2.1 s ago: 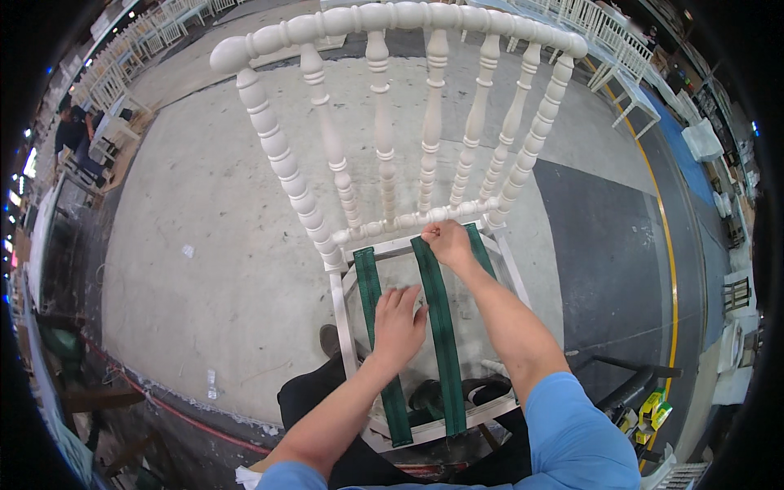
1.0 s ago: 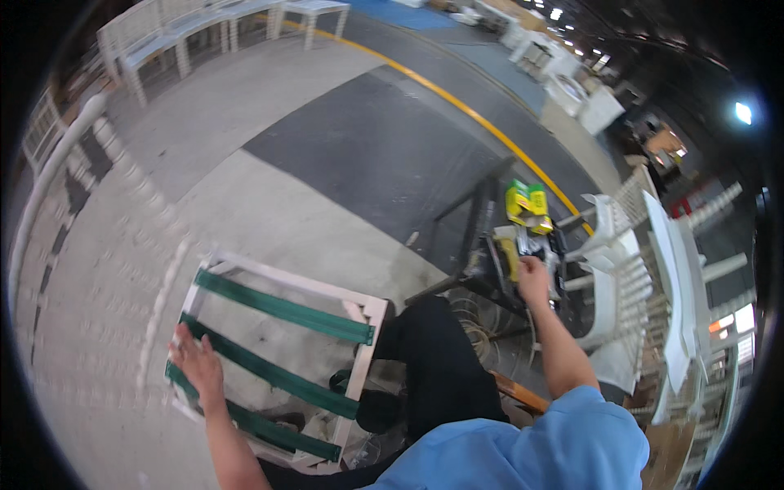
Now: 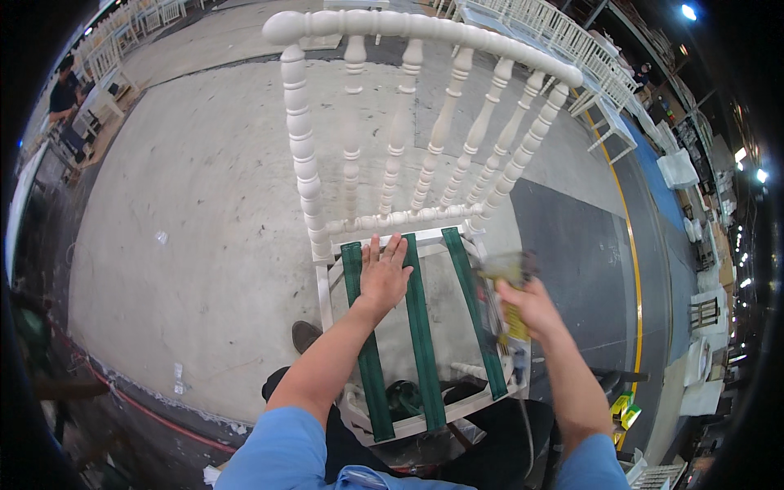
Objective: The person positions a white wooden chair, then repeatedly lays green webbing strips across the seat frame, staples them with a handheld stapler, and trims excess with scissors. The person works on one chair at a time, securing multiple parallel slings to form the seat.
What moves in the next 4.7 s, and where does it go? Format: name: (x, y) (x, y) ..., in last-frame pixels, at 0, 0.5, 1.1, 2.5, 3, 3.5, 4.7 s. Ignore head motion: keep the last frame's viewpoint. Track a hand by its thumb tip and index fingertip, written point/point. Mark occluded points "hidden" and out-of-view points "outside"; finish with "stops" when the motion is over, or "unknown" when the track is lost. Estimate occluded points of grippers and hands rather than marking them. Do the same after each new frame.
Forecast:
yellow pneumatic staple gun: (510, 300) (441, 260) (436, 260) (455, 272) (616, 423) (583, 423) (590, 429)
green webbing strip: (421, 333) (422, 332) (423, 332) (425, 333) (403, 330) (414, 341) (419, 321)
left hand: (410, 268)/(402, 239) (411, 271)/(404, 242) (410, 275)/(403, 276) (417, 272)/(415, 277) (404, 302)/(414, 309) (422, 403)/(435, 409) (419, 411)/(409, 400)
right hand: (499, 284)/(499, 286) (422, 246)/(427, 257) (417, 248)/(425, 260) (438, 260)/(443, 263) (621, 403)/(617, 402) (592, 412)/(586, 419) (426, 396)/(421, 406)

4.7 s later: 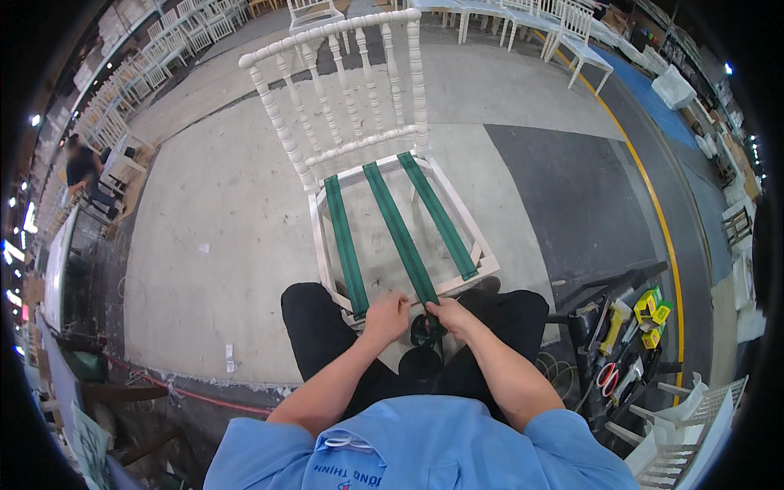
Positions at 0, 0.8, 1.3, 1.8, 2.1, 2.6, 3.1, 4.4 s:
green webbing strip: (399, 233) (400, 235) (399, 236) (396, 240) (394, 250) (387, 257) (383, 253) (398, 231)
left hand: (416, 311)/(407, 305) (429, 309)/(408, 302) (430, 308)/(407, 307) (430, 311)/(406, 310) (431, 314)/(407, 310) (418, 316)/(411, 309) (416, 307)/(413, 314) (427, 290)/(429, 294)
right hand: (424, 302)/(422, 313) (427, 321)/(428, 321) (442, 303)/(423, 319) (438, 283)/(422, 287) (434, 293)/(420, 301) (417, 290)/(408, 301) (382, 264)/(375, 268) (612, 330)/(615, 335)

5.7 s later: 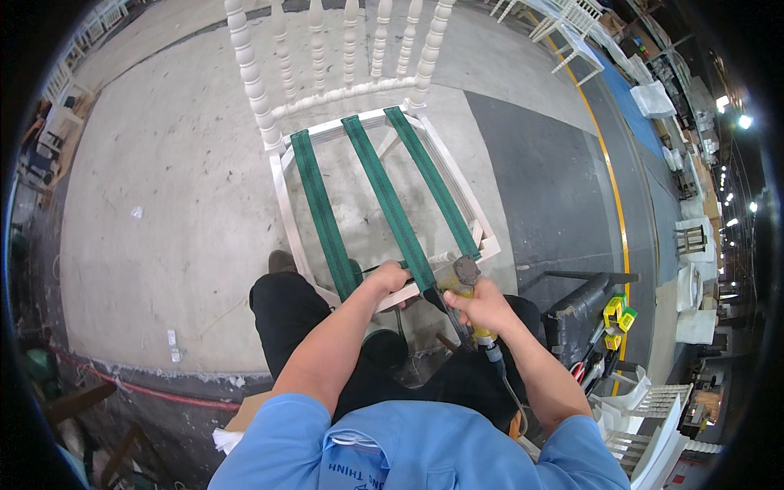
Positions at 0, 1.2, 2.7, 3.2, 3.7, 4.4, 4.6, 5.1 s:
yellow pneumatic staple gun: (470, 304) (532, 315) (474, 301) (459, 301) (500, 306) (586, 332) stops
red and white handled scissors: (578, 372) (578, 372) (578, 372) (578, 372) (578, 372) (578, 372) (578, 372) (580, 389)
green webbing strip: (390, 203) (379, 201) (385, 200) (384, 193) (384, 196) (371, 202) (375, 199) (382, 200)
left hand: (419, 271)/(411, 284) (419, 318)/(408, 300) (405, 253)/(416, 254) (405, 252)/(418, 255) (410, 254)/(419, 260) (401, 295)/(395, 283) (405, 292)/(401, 284) (402, 283)/(409, 292)
right hand: (445, 295)/(450, 292) (514, 297)/(510, 298) (449, 290)/(452, 290) (435, 295)/(441, 290) (481, 288)/(479, 289) (585, 313)/(576, 319) (579, 346)/(581, 354) (572, 382)/(574, 379)

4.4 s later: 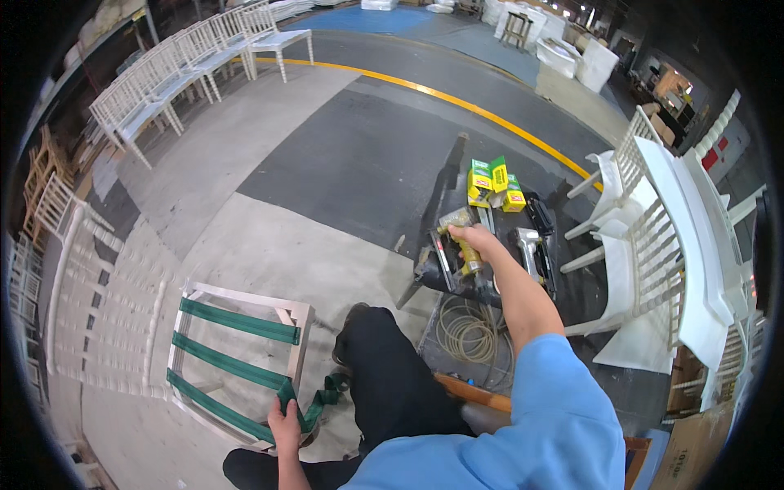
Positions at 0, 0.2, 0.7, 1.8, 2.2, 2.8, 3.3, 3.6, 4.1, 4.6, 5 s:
red and white handled scissors: (507, 271) (507, 271) (527, 277) (314, 334) (506, 280) (505, 268) (505, 268) (505, 268) (505, 268) (505, 268) hidden
green webbing strip: hidden hidden hidden (248, 405) (303, 400) (318, 384) (271, 409) (286, 418) (266, 425) (258, 411) (244, 398)
left hand: (293, 398)/(288, 393) (292, 395)/(289, 390) (279, 396)/(292, 394) (241, 405)/(245, 392) (299, 396)/(293, 390) (324, 389)/(326, 389) (232, 412)/(236, 402) (265, 414)/(269, 410) (242, 422)/(244, 420) (237, 403)/(226, 401) (203, 387)/(200, 387)
right hand: (450, 226)/(455, 235) (485, 247)/(499, 246) (514, 280)/(518, 271) (323, 345)/(305, 325) (493, 285)/(512, 267) (373, 324)/(367, 309) (328, 417)/(320, 414) (272, 404)/(268, 396) (240, 412)/(235, 409) (231, 393)/(225, 391) (209, 372)/(205, 371)

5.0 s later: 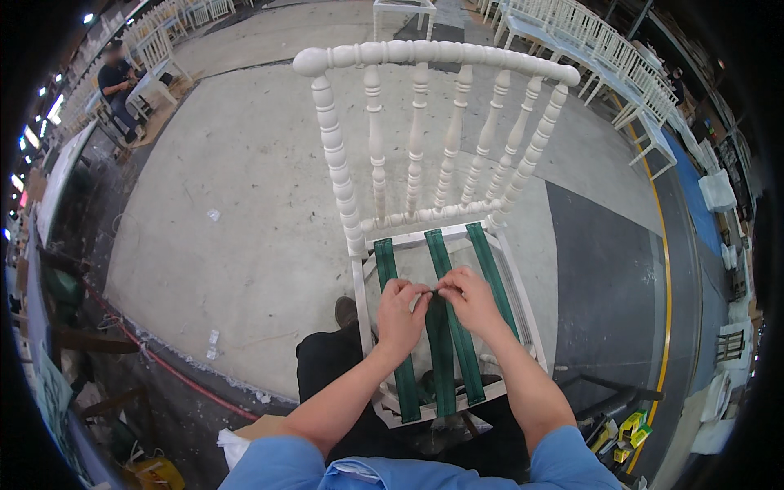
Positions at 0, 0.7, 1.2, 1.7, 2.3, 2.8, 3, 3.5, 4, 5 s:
yellow pneumatic staple gun: (604, 435) (604, 435) (604, 435) (604, 435) (616, 418) (464, 273) (441, 261) (438, 258) (433, 260) (441, 258)
green webbing strip: (441, 349) (432, 322) (430, 325) (414, 327) (431, 331) (433, 325) stops
left hand: (425, 293)/(421, 286) (415, 272)/(412, 251) (414, 273)/(409, 244) (400, 265)/(399, 239) (414, 267)/(408, 240) (417, 270)/(411, 244) (418, 269)/(411, 242) (417, 266)/(408, 247) (412, 265)/(403, 260) (413, 266)/(404, 260)
right hand: (443, 291)/(441, 284) (413, 236)/(416, 237) (498, 271)/(495, 270) (596, 448)/(600, 452) (611, 410)/(621, 401) (453, 262)/(454, 264) (427, 248)/(430, 255) (422, 249)/(429, 258) (416, 250)/(422, 259) (423, 250)/(429, 257)

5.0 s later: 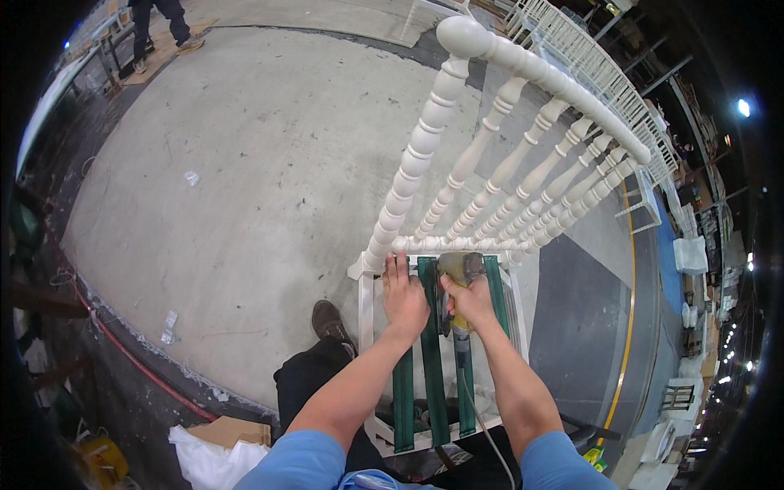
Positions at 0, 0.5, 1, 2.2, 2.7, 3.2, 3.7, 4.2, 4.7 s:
yellow pneumatic staple gun: (458, 288) (600, 396) (571, 474) (563, 470) stops
green webbing strip: (432, 350) (421, 355) (422, 338) (428, 341) (423, 335) (421, 323) (412, 319) (386, 322) (374, 329)
left hand: (421, 289)/(412, 280) (419, 264)/(415, 263) (424, 339)/(433, 350) (425, 416)/(433, 421) (423, 416)/(423, 392) (425, 410)/(442, 383) (424, 415)/(441, 389) (392, 413)/(399, 423) (401, 396)/(403, 400)
right hand: (441, 276)/(443, 283) (599, 385)/(595, 384) (589, 462)/(580, 462) (436, 410)/(428, 412) (410, 415)/(409, 415) (427, 400)/(411, 411) (420, 366)/(402, 362) (405, 369)/(389, 368) (399, 370)/(384, 371)

